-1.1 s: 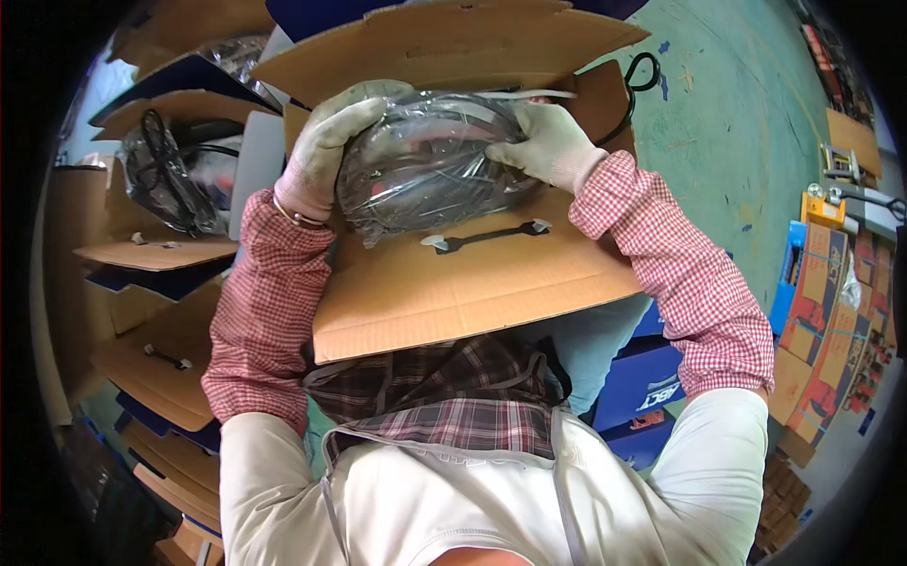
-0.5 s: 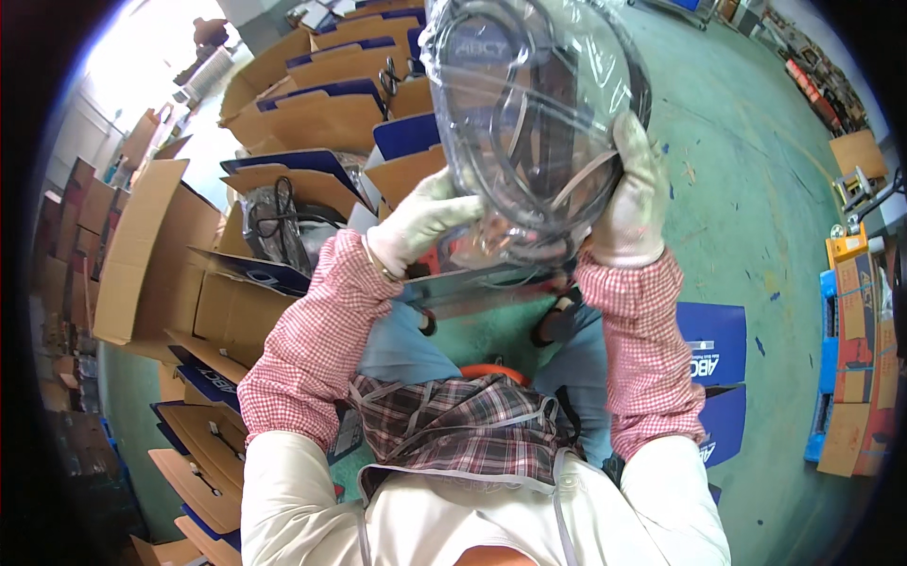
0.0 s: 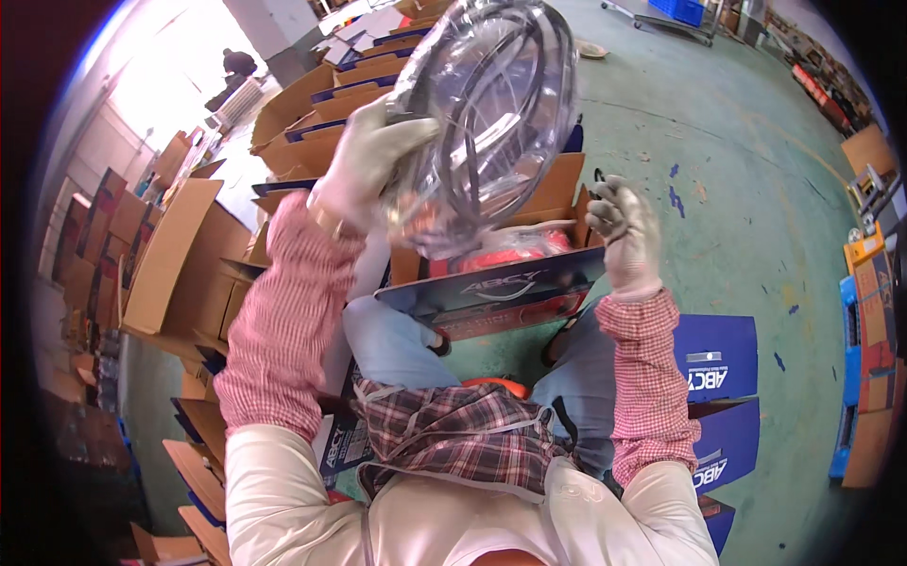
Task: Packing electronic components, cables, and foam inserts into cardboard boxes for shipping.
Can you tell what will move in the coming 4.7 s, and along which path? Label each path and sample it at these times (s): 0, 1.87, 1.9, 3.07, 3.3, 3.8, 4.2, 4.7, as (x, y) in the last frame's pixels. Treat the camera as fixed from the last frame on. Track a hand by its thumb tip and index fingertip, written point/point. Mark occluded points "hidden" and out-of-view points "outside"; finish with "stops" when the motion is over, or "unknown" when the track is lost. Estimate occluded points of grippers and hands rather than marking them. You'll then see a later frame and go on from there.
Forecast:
coiled black hose in clear plastic bag: (482, 120) (389, 160) (391, 162) (456, 170) (475, 211) (514, 228) (518, 212) (510, 250)
blue ABCY cardboard box with handle: (489, 255) (489, 255) (489, 255) (489, 255) (499, 273) (505, 263) (501, 273) (501, 273)
left hand: (437, 131)/(446, 120) (335, 195)/(347, 181) (330, 199)/(342, 181) (416, 169)/(410, 145) (432, 202)/(434, 173) (483, 222)/(478, 210) (485, 217)/(474, 207) (485, 254)/(477, 247)
right hand: (625, 187)/(609, 180) (451, 208)/(429, 174) (439, 216)/(421, 180) (573, 212)/(576, 207) (569, 265)/(562, 252) (544, 244)/(535, 236) (542, 218)/(538, 216) (533, 261)/(532, 259)

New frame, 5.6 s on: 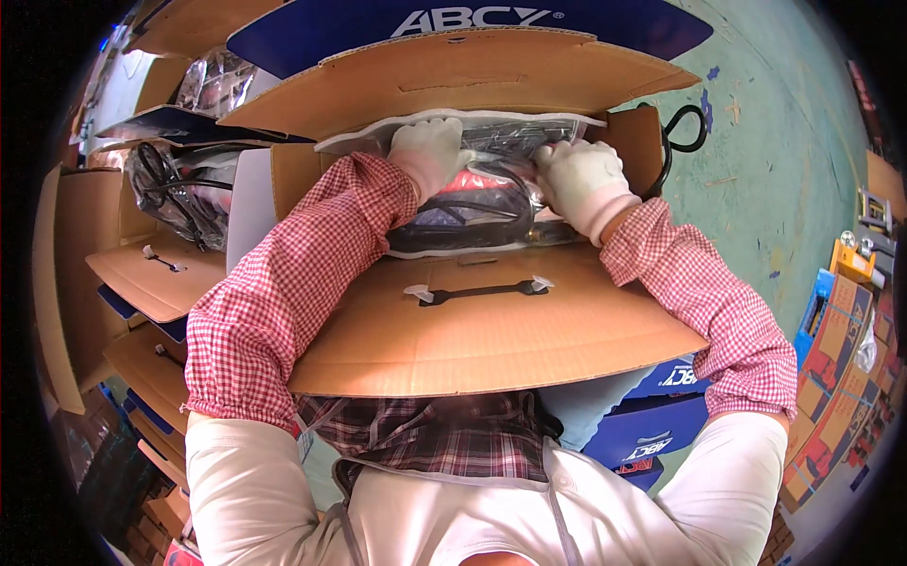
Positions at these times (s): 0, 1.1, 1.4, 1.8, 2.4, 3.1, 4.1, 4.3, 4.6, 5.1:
coiled black hose in clear plastic bag: (489, 177) (482, 189) (489, 182) (493, 188) (492, 191) (498, 198) (496, 191) (496, 191) (504, 187) (433, 208)
bundled black power cord with plug: (679, 136) (679, 136) (679, 136) (679, 136) (679, 136) (679, 136) (679, 136) (679, 136) (679, 136) (700, 126)
left hand: (467, 157)/(447, 136) (464, 212)/(463, 204) (465, 211)/(466, 203) (482, 185)/(512, 142) (497, 169)/(510, 146) (515, 199)/(531, 144) (478, 180)/(467, 121) (482, 174)/(467, 119) (480, 165)/(463, 116) (446, 132)/(444, 116)
right hand: (545, 183)/(555, 170) (517, 205)/(515, 184) (516, 194)/(525, 173) (510, 202)/(516, 187) (510, 182)/(524, 172) (525, 173)/(528, 167) (558, 179)/(563, 181) (598, 159)/(594, 166) (724, 146)/(702, 148) (727, 142)/(691, 128)

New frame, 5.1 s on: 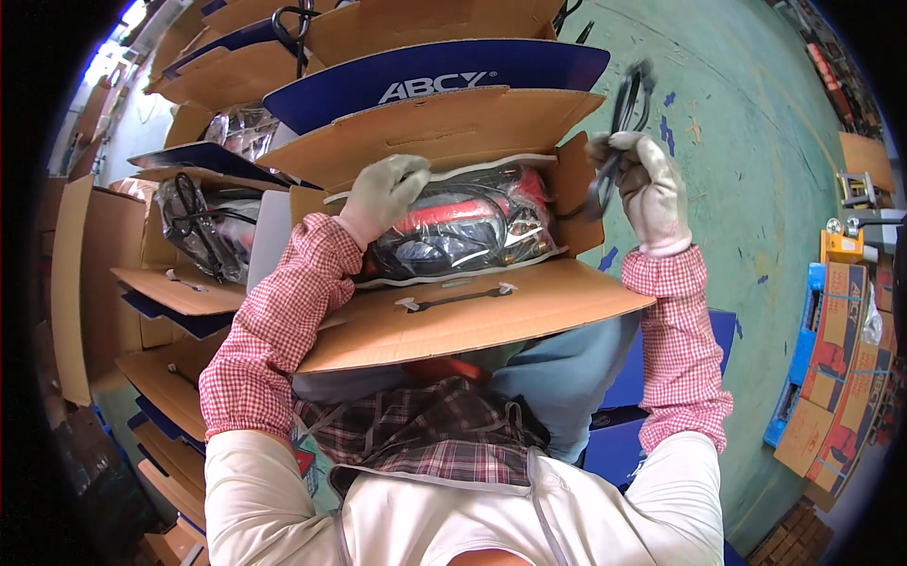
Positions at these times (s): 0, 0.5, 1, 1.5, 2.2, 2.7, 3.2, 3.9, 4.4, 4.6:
bundled black power cord with plug: (619, 134) (458, 215) (402, 254) (395, 246) (389, 243) (388, 247) (379, 244) (403, 236) (429, 252) (424, 253)
left hand: (424, 176)/(423, 165) (460, 149)/(487, 138) (354, 221)/(359, 222) (365, 277)/(366, 247) (368, 281)/(368, 255) (375, 279)/(373, 244) (370, 277)/(371, 257) (374, 240)/(363, 245) (400, 253)/(377, 240) (403, 248)/(373, 222)
right hand: (643, 141)/(612, 139) (492, 266)/(470, 264) (471, 229)/(476, 222) (418, 264)/(421, 261) (409, 249)/(416, 240) (417, 261)/(409, 260) (409, 270)/(381, 264) (397, 272)/(382, 270) (427, 233)/(424, 232) (426, 252)/(421, 249)

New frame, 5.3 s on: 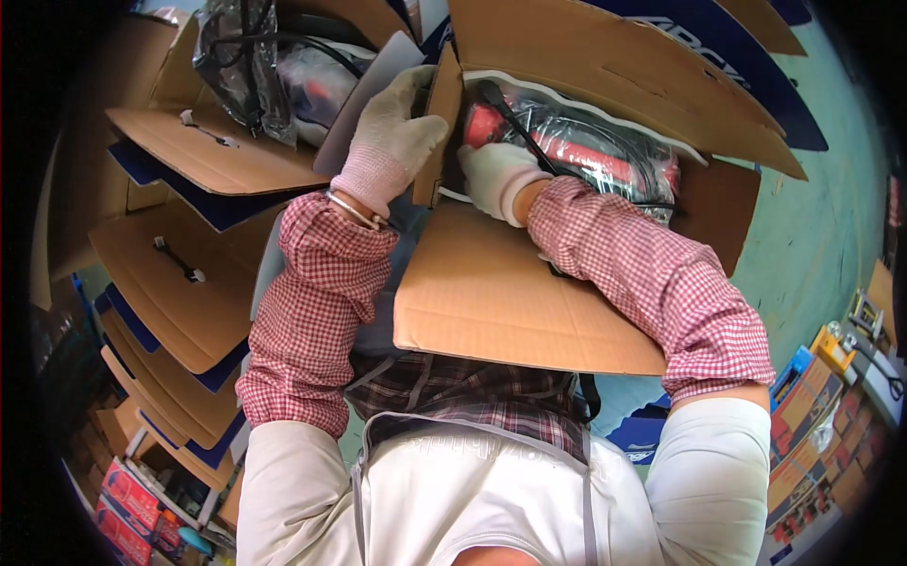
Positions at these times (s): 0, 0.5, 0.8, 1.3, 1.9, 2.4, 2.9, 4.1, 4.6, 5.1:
bundled black power cord with plug: (524, 137) (525, 155) (494, 100) (485, 103) (490, 122) (491, 95) (483, 93) (505, 135) (502, 135) (497, 131)
left hand: (436, 121)/(441, 74) (439, 115)/(440, 75) (439, 117)/(441, 82) (434, 114)/(437, 80) (445, 110)/(446, 76) (441, 98)/(441, 68) (447, 93)/(447, 61) (496, 129)/(474, 69) (486, 126)/(465, 74) (477, 119)/(463, 79)
right hand: (465, 176)/(475, 163) (481, 78)/(487, 96) (485, 128)/(484, 109) (502, 115)/(491, 100) (481, 102)/(492, 88) (477, 124)/(478, 120) (467, 146)/(466, 128) (507, 141)/(491, 116) (505, 116)/(495, 87) (508, 114)/(478, 87)

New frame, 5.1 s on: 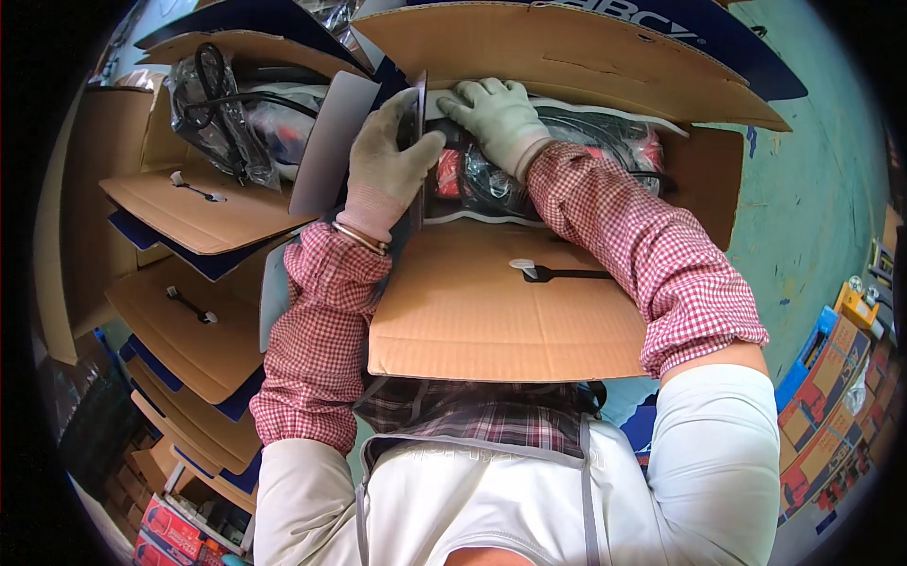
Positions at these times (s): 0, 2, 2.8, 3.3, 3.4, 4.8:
bundled black power cord with plug: (468, 139) (578, 192) (562, 168) (575, 125) (576, 124) (581, 130)
left hand: (436, 134)/(419, 97) (556, 189)/(573, 129) (521, 168)/(531, 146) (545, 133)/(537, 122) (544, 129)/(537, 122) (544, 120)/(556, 117)
right hand: (476, 120)/(442, 99) (671, 230)/(654, 211) (674, 233)/(656, 207) (669, 227)/(660, 209) (667, 226)/(660, 209) (715, 277)/(667, 238)

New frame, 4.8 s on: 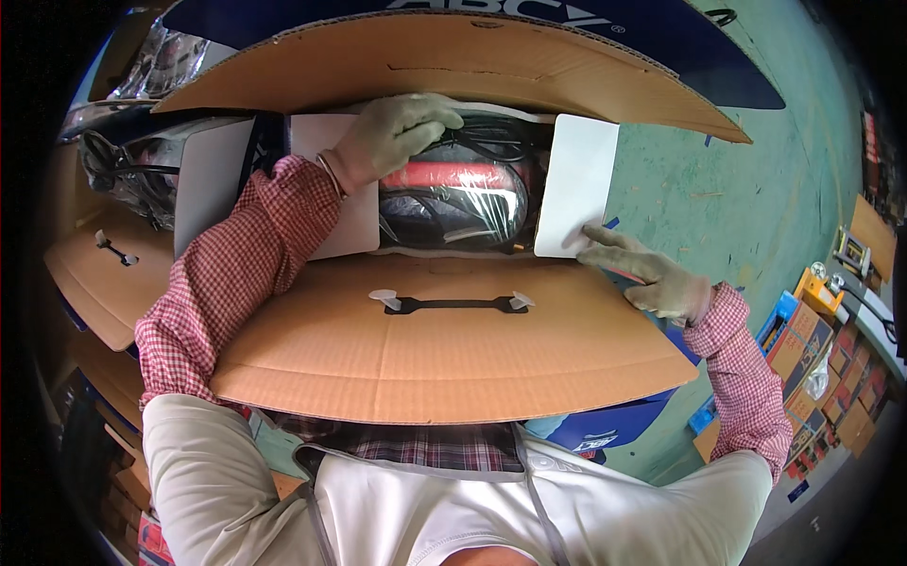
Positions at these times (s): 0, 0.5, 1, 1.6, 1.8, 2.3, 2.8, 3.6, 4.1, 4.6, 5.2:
blue ABCY cardboard box with handle: (453, 191) (451, 193) (455, 200) (463, 147) (455, 157) (444, 180) (444, 176) (452, 163) (457, 162) (454, 170) (454, 174)
left hand: (433, 130)/(450, 123) (433, 119)/(453, 120) (419, 118)/(446, 124) (276, 92)/(231, 44) (403, 137)/(387, 75) (423, 85)/(394, 54) (446, 100)/(408, 64) (456, 113)/(433, 78) (444, 93)/(426, 95) (449, 95)/(419, 101) (447, 100)/(426, 104)
right hand: (638, 300)/(583, 255) (607, 300)/(586, 255) (587, 252)/(590, 211) (583, 194)/(589, 178) (588, 184)/(596, 179) (592, 117)/(602, 78) (508, 77)/(536, 75) (515, 112)/(513, 74) (586, 141)/(589, 105) (559, 130)/(560, 99) (525, 132)/(513, 104)

